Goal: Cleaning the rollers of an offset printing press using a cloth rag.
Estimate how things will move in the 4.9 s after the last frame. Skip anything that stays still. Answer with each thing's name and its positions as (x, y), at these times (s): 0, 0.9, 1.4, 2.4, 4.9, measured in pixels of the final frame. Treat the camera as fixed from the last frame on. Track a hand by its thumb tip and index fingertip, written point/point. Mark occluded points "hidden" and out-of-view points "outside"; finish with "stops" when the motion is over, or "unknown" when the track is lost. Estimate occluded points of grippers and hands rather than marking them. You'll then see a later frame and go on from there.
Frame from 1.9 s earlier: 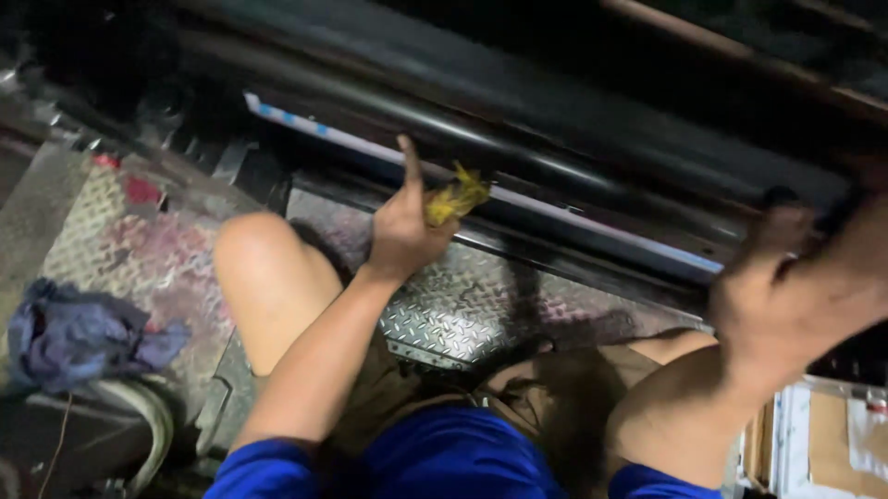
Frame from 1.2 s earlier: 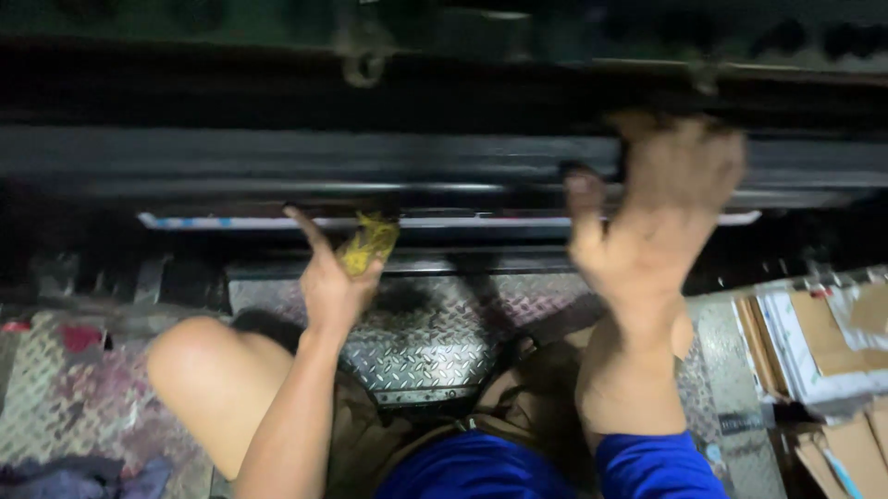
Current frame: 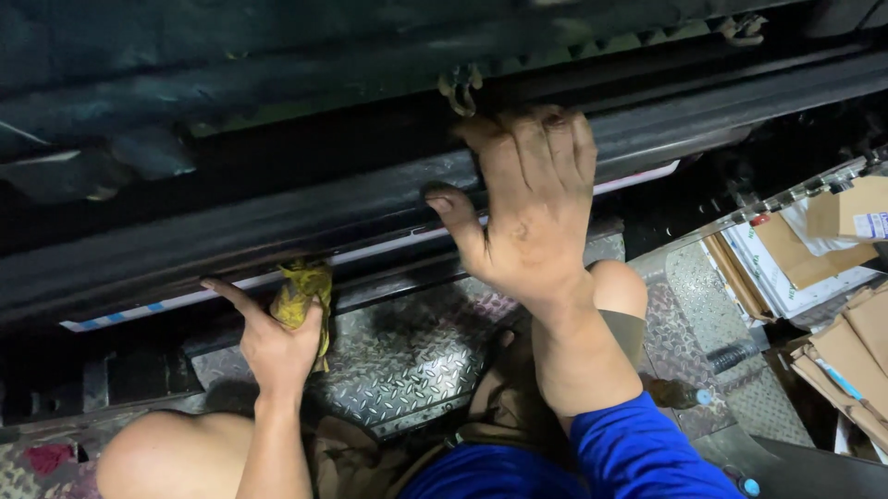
left hand: (309, 305)/(205, 288) (308, 306)/(204, 287) (308, 307)/(205, 287) (301, 294)/(235, 293) unknown
right hand: (425, 186)/(461, 127) (427, 187)/(462, 126) (424, 187)/(459, 128) (400, 231)/(447, 144) (383, 229)/(442, 135)

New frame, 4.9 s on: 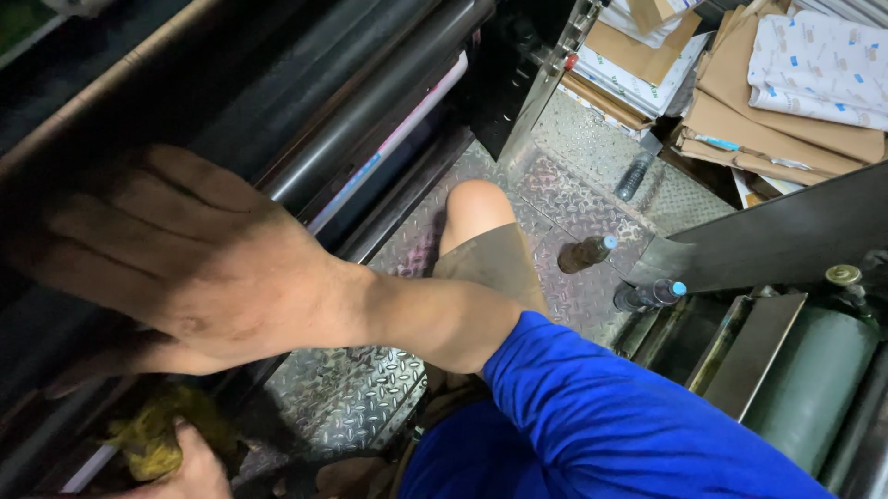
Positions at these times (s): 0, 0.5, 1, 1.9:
right hand: (94, 375)/(39, 250) (101, 365)/(37, 245) (94, 366)/(38, 248) (109, 371)/(59, 243)

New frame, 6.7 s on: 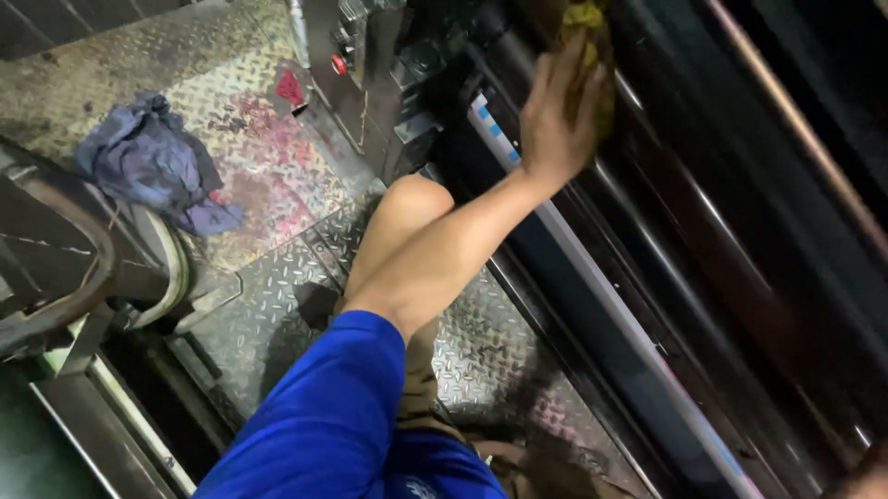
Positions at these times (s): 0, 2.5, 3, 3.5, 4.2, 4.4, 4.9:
yellow cloth rag: (588, 58) (576, 79) (561, 79) (540, 73) (571, 80) (582, 94) (559, 65)
left hand: (594, 65)/(576, 33) (580, 65)/(567, 35) (567, 58)/(554, 53) (535, 29)/outside (569, 52)/(556, 33) (591, 106)/(576, 70) (561, 38)/(549, 17)

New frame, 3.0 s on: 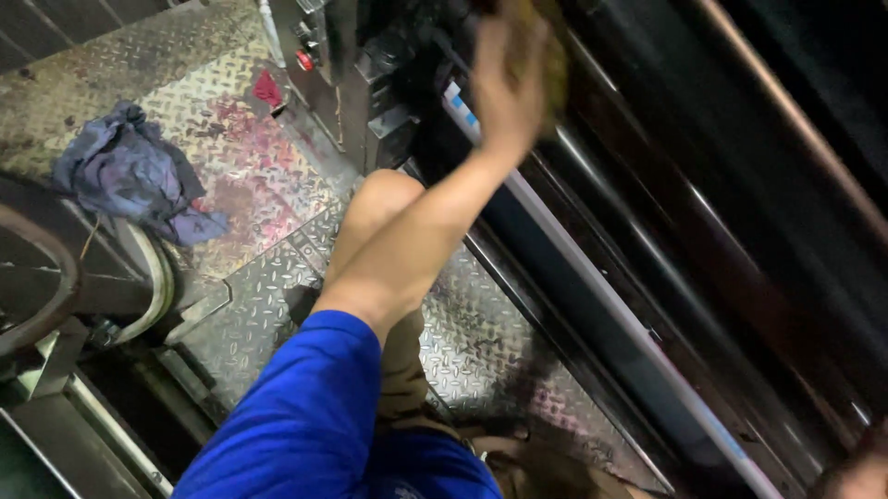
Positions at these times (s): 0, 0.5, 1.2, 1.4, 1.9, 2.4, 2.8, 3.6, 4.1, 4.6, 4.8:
yellow cloth rag: (538, 58) (516, 54) (549, 58) (562, 71) (536, 44) (494, 37) (492, 43) (533, 45) (522, 34) (519, 32) (583, 95)
left hand: (543, 35)/(530, 32) (506, 8)/outside (545, 29)/(530, 10) (573, 84)/(553, 47) (535, 15)/outside outside (479, 3)/outside (542, 64)/(525, 22) (532, 40)/(517, 10) (529, 53)/(512, 11) (584, 134)/(590, 89)

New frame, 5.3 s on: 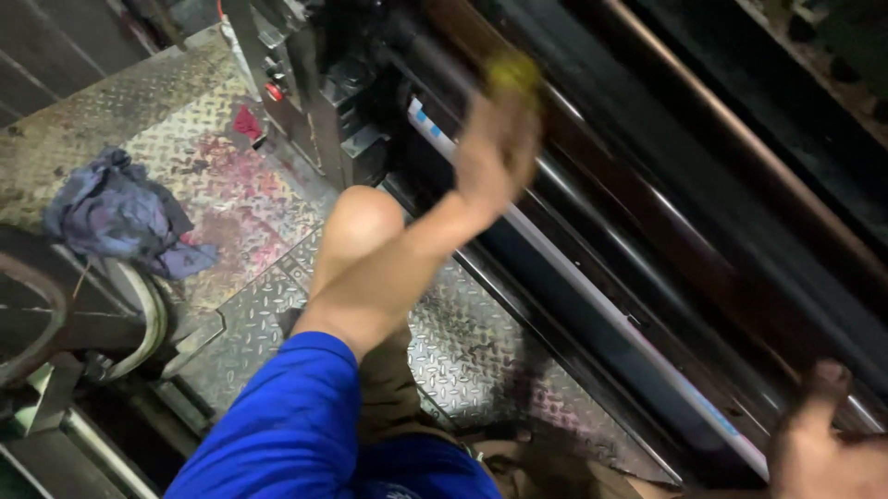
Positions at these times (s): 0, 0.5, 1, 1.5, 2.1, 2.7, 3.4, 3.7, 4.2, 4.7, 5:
yellow cloth rag: (513, 91) (455, 74) (427, 72) (434, 64) (525, 99) (524, 122) (564, 137) (460, 73) (488, 68) (511, 76) (473, 64)
left hand: (528, 123)/(524, 96) (461, 68)/(431, 39) (424, 50)/(390, 15) (440, 60)/(409, 27) (533, 131)/(536, 111) (527, 148)/(534, 128) (555, 151)/(558, 138) (467, 65)/(444, 32) (494, 91)/(487, 65) (513, 109)/(511, 78) (487, 96)/(481, 67)
right hand: (839, 370)/(859, 420) (833, 365)/(850, 409) (829, 358)/(845, 415) (831, 359)/(849, 405) (842, 364)/(847, 406) (824, 350)/(841, 402) (839, 364)/(835, 397) (833, 363)/(834, 390) (824, 357)/(841, 367) (834, 367)/(849, 384) (828, 366)/(834, 393)

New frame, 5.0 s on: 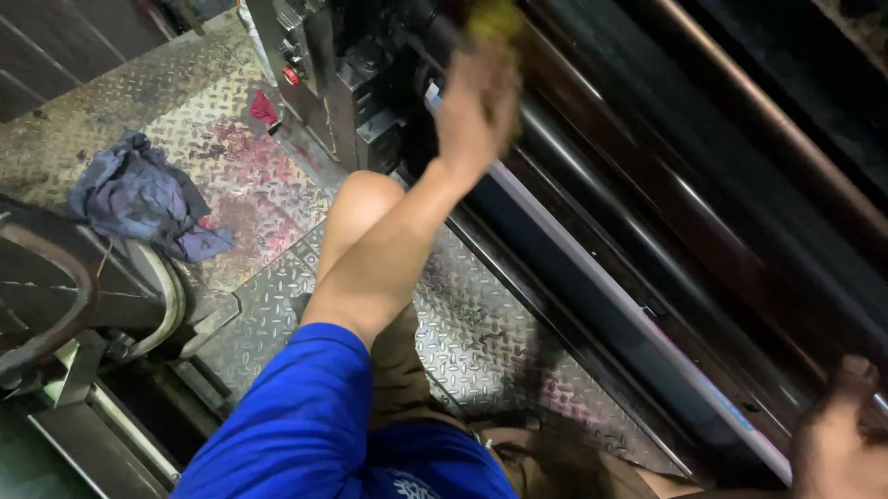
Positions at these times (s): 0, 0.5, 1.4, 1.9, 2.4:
yellow cloth rag: (495, 44) (496, 58) (591, 118) (566, 99) (488, 44)
left hand: (510, 79)/(504, 48) (505, 54)/(485, 16) (578, 140)/(586, 111) (548, 118)/(572, 99) (505, 63)/(487, 26)
right hand: (865, 367)/(870, 395) (865, 354)/(887, 398) unknown

